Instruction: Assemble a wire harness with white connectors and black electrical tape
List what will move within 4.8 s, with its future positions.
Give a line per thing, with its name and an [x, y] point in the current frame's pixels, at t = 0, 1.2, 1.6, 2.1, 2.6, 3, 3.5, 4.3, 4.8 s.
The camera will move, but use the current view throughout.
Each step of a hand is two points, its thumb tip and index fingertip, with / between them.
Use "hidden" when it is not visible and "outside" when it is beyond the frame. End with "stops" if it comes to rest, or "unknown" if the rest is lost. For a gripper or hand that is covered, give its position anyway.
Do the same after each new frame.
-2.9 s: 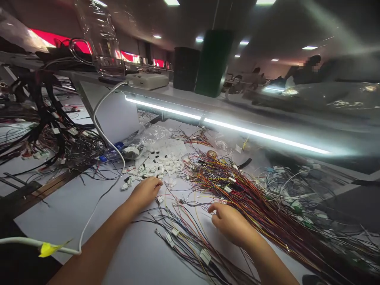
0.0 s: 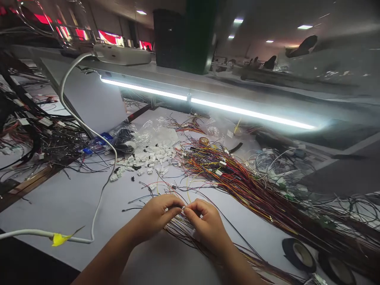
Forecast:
thin multicolored wire harness with white connectors: [187, 231] [202, 249] [207, 255] [213, 257] [222, 263] [230, 263] [236, 270] [229, 267] [237, 263]
small black connector: [182, 209] hidden hidden hidden [149, 256] [147, 260] [146, 266] hidden hidden
left hand: [179, 209]/[185, 209] [162, 251]/[160, 253] [157, 269]/[160, 265] [155, 280]/outside [160, 266]/[163, 274] [159, 270]/[165, 278] [161, 275]/[164, 283] [157, 245]/[159, 229] [167, 241]/[160, 250]
right hand: [187, 208]/[186, 215] [209, 200]/[210, 198] [212, 200]/[210, 199] outside/[179, 282] outside/[168, 274] [194, 276]/[194, 283] [191, 250]/[190, 258] [179, 254]/[176, 262] [188, 249]/[185, 253]

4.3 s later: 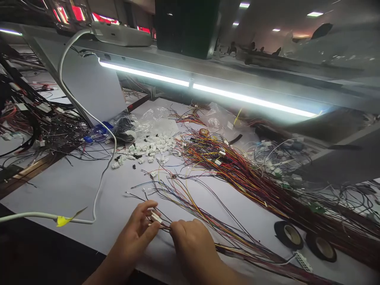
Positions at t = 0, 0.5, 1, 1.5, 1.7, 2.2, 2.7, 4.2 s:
thin multicolored wire harness with white connectors: [224, 244] [233, 241] [232, 237] [241, 243] [226, 230] [223, 231] [232, 235] [248, 253]
black electrical tape roll: [321, 247] [321, 247] [321, 247] [321, 247] [321, 247] [320, 244] [290, 228] [186, 231]
left hand: [158, 224]/[160, 211] [168, 222]/[161, 229] [166, 220]/[168, 217] [184, 214]/[186, 214] [180, 211]/[180, 210] [181, 210]/[178, 206] [182, 210]/[181, 209] [192, 211]/[195, 210]
right hand: [179, 233]/[176, 239] [187, 228]/[184, 232] [183, 223]/[183, 234] [189, 218]/[185, 223] [246, 224]/[240, 213] [331, 259]/[317, 244] [301, 231]/[295, 219] [198, 216]/[195, 211]

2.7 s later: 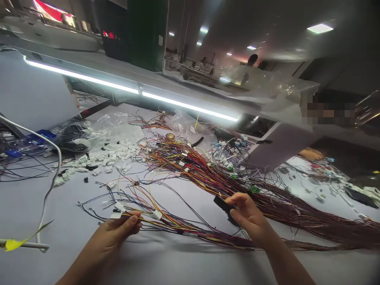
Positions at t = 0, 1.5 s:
thin multicolored wire harness with white connectors: [187, 230] [194, 240]
black electrical tape roll: [227, 210] [137, 237]
left hand: [138, 217]/[140, 217] [145, 215]/[150, 214]
right hand: [235, 211]/[232, 202] [154, 220]/[151, 216]

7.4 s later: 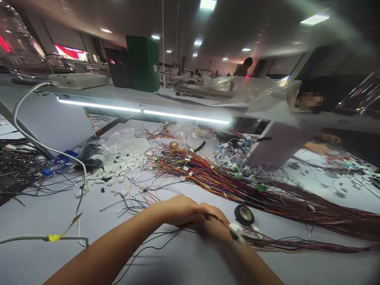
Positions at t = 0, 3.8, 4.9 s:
thin multicolored wire harness with white connectors: [223, 224] [176, 226] [181, 229]
black-wrapped branching wire harness: hidden outside [117, 196]
left hand: [202, 219]/[203, 222] outside [115, 191]/[125, 183]
right hand: [198, 216]/[196, 218] [191, 227]/[181, 225] [128, 196]/[132, 186]

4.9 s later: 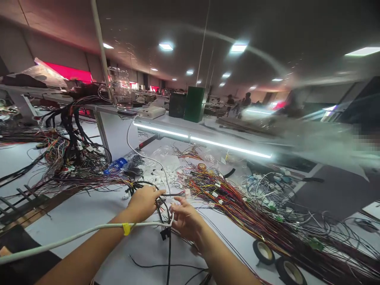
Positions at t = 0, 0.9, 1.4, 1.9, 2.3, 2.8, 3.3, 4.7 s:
black-wrapped branching wire harness: [159, 203] [166, 184] [182, 194] [203, 207] [185, 225] [176, 227] [182, 220] [171, 215]
left hand: [157, 199]/[164, 193] [142, 225]/[147, 182] [133, 185]/[113, 142] [210, 195]/[209, 232] [193, 231]/[188, 236] [185, 223]/[182, 241] [186, 221]/[190, 219] [174, 211]/[174, 211]
right hand: [171, 207]/[172, 198] [171, 190]/[168, 195] unknown

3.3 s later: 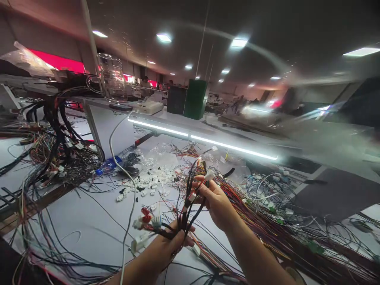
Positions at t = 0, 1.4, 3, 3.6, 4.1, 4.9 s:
black-wrapped branching wire harness: [181, 230] [169, 222] [177, 237] [182, 243] [172, 235] [185, 248]
left hand: [186, 230]/[189, 226] [171, 217]/[172, 216] [186, 232]/[190, 233] [187, 233]/[185, 238] [182, 223]/[178, 234] [198, 250]/[190, 260]
right hand: [201, 183]/[197, 178] [225, 186]/[222, 185] [183, 207]/[183, 208] [230, 217]/[223, 214] [255, 246]/[254, 275] [205, 156]/[200, 156]

